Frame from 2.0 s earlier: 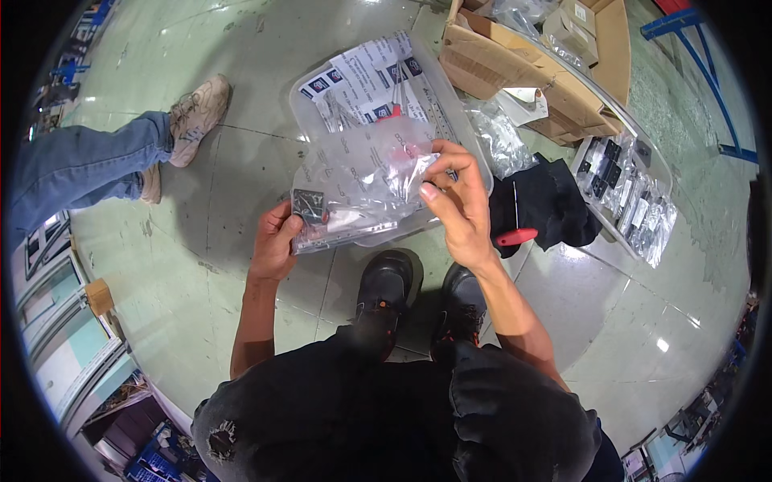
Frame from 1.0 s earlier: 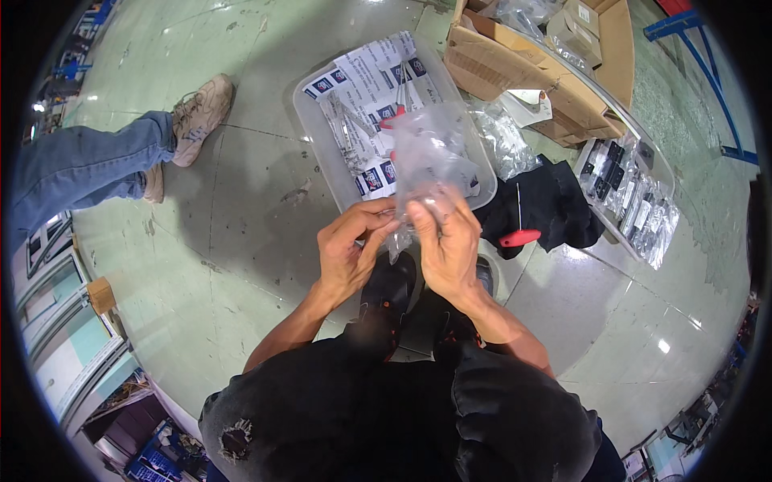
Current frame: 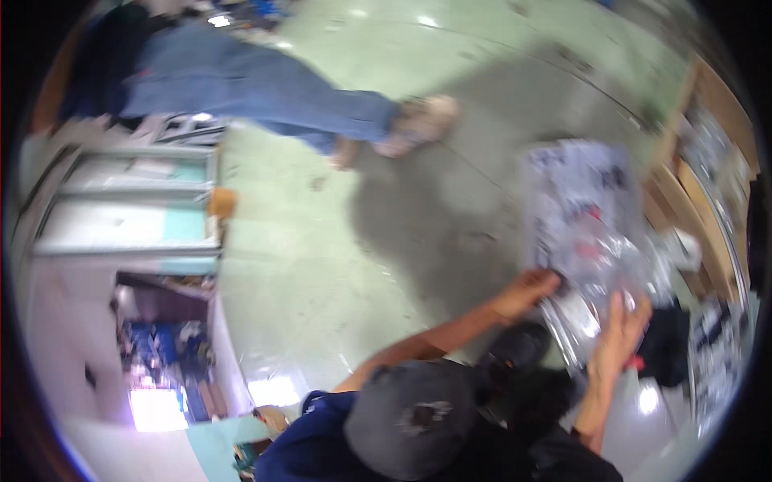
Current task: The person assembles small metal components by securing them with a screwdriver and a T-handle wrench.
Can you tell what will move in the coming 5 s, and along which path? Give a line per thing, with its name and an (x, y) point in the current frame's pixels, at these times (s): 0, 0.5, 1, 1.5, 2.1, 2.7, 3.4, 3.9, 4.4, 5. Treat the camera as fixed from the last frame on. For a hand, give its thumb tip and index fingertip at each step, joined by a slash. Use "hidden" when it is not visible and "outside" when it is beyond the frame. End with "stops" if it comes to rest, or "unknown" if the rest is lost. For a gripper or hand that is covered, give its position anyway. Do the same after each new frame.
clear plastic bag: (591, 277) (572, 278) (558, 281) (512, 305) (511, 269) (527, 289) (534, 273) (517, 290) (507, 294) (496, 272)
black middle hinge leaf: hidden hidden hidden (505, 320) (572, 258) stops
left hand: (552, 277)/(558, 281) (549, 272)/(558, 285) (527, 278)/(526, 290) (485, 301)/(484, 312) (468, 257)/(479, 262) (483, 288)/(529, 300) (515, 314)/(539, 307) (531, 307)/(530, 288) (525, 328)/(528, 299) (529, 286)/(528, 277)
right hand: (618, 297)/(631, 286) (581, 315)/(578, 304) (552, 313)/(562, 294) (520, 326)/(521, 320) (579, 258)/(586, 258) (531, 317)/(528, 327) (554, 276)/(556, 297) (542, 293)/(524, 320) (536, 295)/(517, 321) (532, 274)/(538, 286)

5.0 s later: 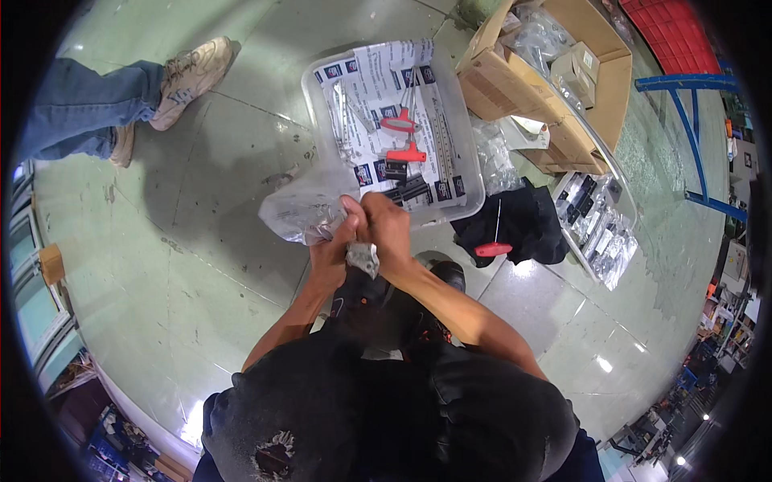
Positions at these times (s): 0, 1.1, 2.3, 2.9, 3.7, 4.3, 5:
clear plastic bag: (311, 214) (298, 179) (298, 180) (309, 169) (308, 153) (341, 145) (316, 153)
steel hinge pin: hidden hidden (343, 205) (346, 200) (364, 201) (368, 228) (367, 229)
perforated metal strip: hidden (337, 192) (336, 201) (341, 196) (362, 192) (364, 213) (360, 212)
left hand: (355, 217)/(350, 207) (340, 200)/(336, 196) (335, 226)/(331, 217) (334, 221)/(332, 205) (288, 206)/(298, 195) (295, 180)/(290, 177) (290, 192)/(286, 169)
right hand: (353, 202)/(365, 212) (356, 182)/(360, 165) (354, 165)/(354, 162) (348, 176)/(351, 167) (360, 180)/(354, 167) (354, 193)/(352, 192) (357, 202)/(347, 194)

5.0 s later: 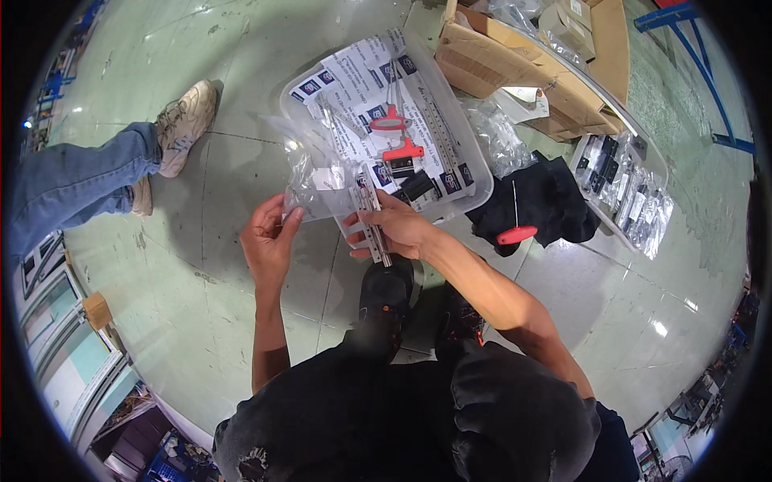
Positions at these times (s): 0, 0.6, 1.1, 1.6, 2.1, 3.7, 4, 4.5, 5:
clear plastic bag: (311, 171) (295, 167) (261, 176) (286, 203) (263, 201) (364, 148) (338, 175) (539, 137) (539, 142)
steel hinge pin: (378, 235) (379, 231) (380, 237) (384, 244) (375, 247) (422, 111) (407, 151) (412, 221) (402, 226)
perforated metal strip: (368, 219) (375, 214) (371, 221) (375, 229) (368, 222) (418, 105) (404, 139) (392, 162) (380, 185)
perforated metal strip: (365, 227) (369, 219) (370, 230) (376, 238) (367, 233) hidden hidden hidden (392, 206)
left hand: (293, 214)/(286, 193) (249, 197)/(248, 188) (259, 201)/(252, 180) (268, 198)/(258, 178) (273, 192)/(271, 175) (351, 192)/(344, 171) (321, 154)/(322, 136) (520, 133)/(483, 85) (387, 196)/(396, 185)
right hand: (362, 210)/(352, 204) (369, 209)/(359, 212) (368, 208)/(356, 211) (372, 215)/(361, 218) (361, 220)/(355, 223) (394, 149)/(393, 144) (389, 184)/(386, 169) (403, 193)/(397, 191) (399, 205)/(392, 192)

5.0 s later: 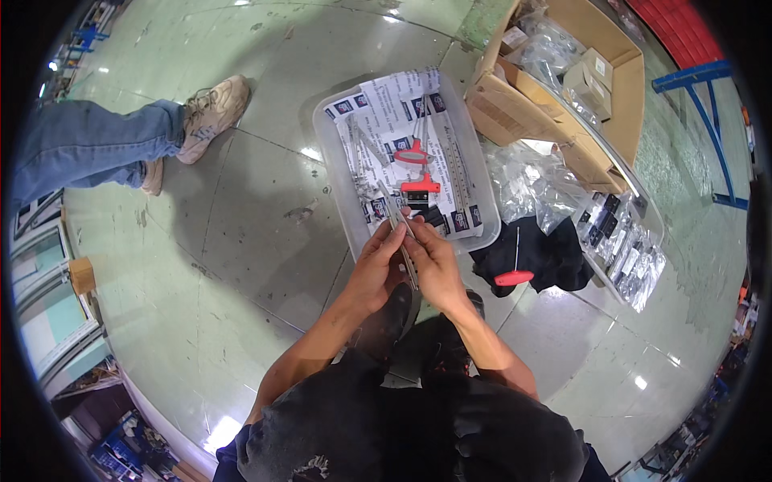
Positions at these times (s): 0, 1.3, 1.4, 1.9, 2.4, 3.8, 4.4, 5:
steel hinge pin: (407, 255) (345, 237) (340, 237) (339, 234) (362, 229) (383, 242) (473, 228) (503, 252)
perforated metal strip: (393, 214) (388, 173) (373, 166) (362, 153) (365, 147) (365, 147) (365, 147) hidden
perforated metal strip: (399, 235) (370, 238) (368, 239) (358, 228) (381, 230) hidden hidden hidden
left hand: (397, 226)/(406, 216) (348, 217)/(347, 203) (340, 217)/(341, 203) (344, 219)/(339, 202) (373, 220)/(362, 198) (375, 226)/(368, 209) (422, 234)/(414, 217) (416, 224)/(424, 213)
right hand: (406, 235)/(401, 222) (393, 193)/(387, 188) (377, 180)/(374, 176) (356, 171)/(361, 165) (401, 260)/(398, 244) (402, 271)/(402, 263) (487, 245)/(482, 240) (532, 245)/(516, 246)

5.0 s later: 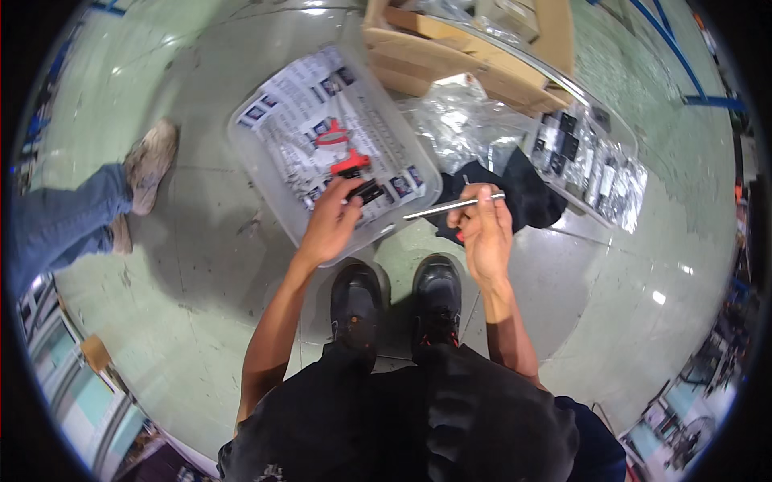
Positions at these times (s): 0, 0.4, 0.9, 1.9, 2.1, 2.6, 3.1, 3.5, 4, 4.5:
steel hinge pin: (454, 206) (442, 204) (396, 248) (328, 254) (336, 253) (330, 242) (344, 246) (337, 245) stops
black middle hinge leaf: (350, 174) (350, 174) (350, 174) (352, 179) (351, 180) (362, 195) (373, 209) (388, 212) (390, 225) (356, 239)
black end hinge leaf: (367, 190) (364, 218) (341, 237) (318, 240) (327, 237) (322, 240) (334, 245) (327, 243) (323, 249) (326, 252)
left hand: (358, 202)/(365, 189) (353, 210)/(364, 206) (340, 208)/(341, 228) (320, 239)/(316, 219) (334, 244)/(329, 221) (335, 247)/(333, 228) (348, 253)/(350, 229) (343, 250)/(344, 226) (345, 252)/(346, 236) (346, 250)/(345, 237)
right hand: (483, 191)/(466, 197) (473, 195)/(471, 193) (404, 260)/(407, 245) (359, 185)/(372, 177) (354, 184)/(370, 173) (375, 193)/(362, 174) (385, 206)/(381, 194) (384, 227)/(381, 203) (388, 229)/(389, 204) (366, 236)/(352, 216)

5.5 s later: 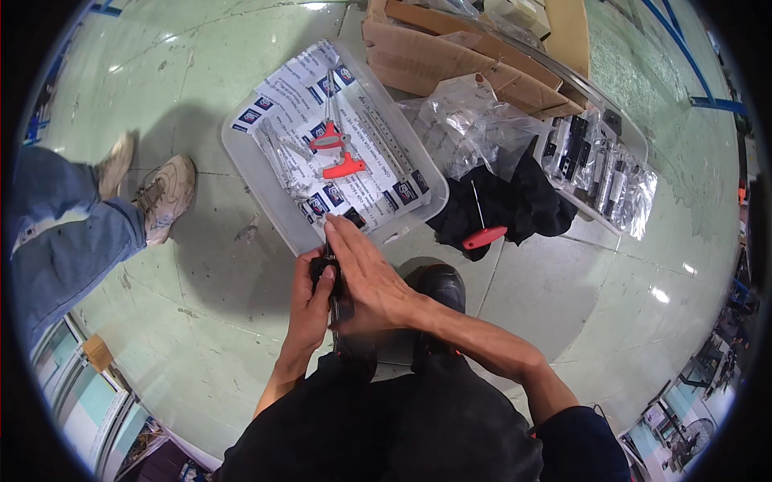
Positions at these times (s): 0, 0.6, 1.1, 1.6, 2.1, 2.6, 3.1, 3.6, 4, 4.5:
steel hinge pin: (332, 280) (335, 286) (336, 274) (332, 280) (341, 264) (283, 251) (282, 244) (290, 232) (305, 231) (333, 234)
black middle hinge leaf: (330, 268) (331, 291) (329, 273) (324, 279) (330, 263) (282, 257) (282, 250) (282, 240) (293, 238) (323, 235)
black end hinge leaf: (320, 272) (324, 261) (310, 246) (304, 251) (312, 234) (256, 237) (249, 231) (252, 216) (262, 216) (303, 210)
black end hinge leaf: (353, 219) (353, 219) (353, 219) (353, 219) (353, 219) (357, 227) (361, 234) (371, 239) stops
left hand: (329, 266)/(328, 249) (326, 265)/(317, 237) (304, 249)/(296, 235) (283, 253)/(289, 249) (323, 254)/(301, 226) (264, 248)/(245, 233) (265, 244)/(241, 226) (283, 237)/(242, 209) (294, 234)/(252, 209) (337, 248)/(290, 203)
right hand: (339, 313)/(331, 223) (348, 324)/(323, 248) (338, 297)/(344, 297) (336, 292)/(348, 294) (342, 277)/(352, 291) (345, 228)/(348, 196) (347, 226)/(344, 218) (378, 242)/(372, 238) (378, 243)/(367, 232) (373, 253)/(372, 244)

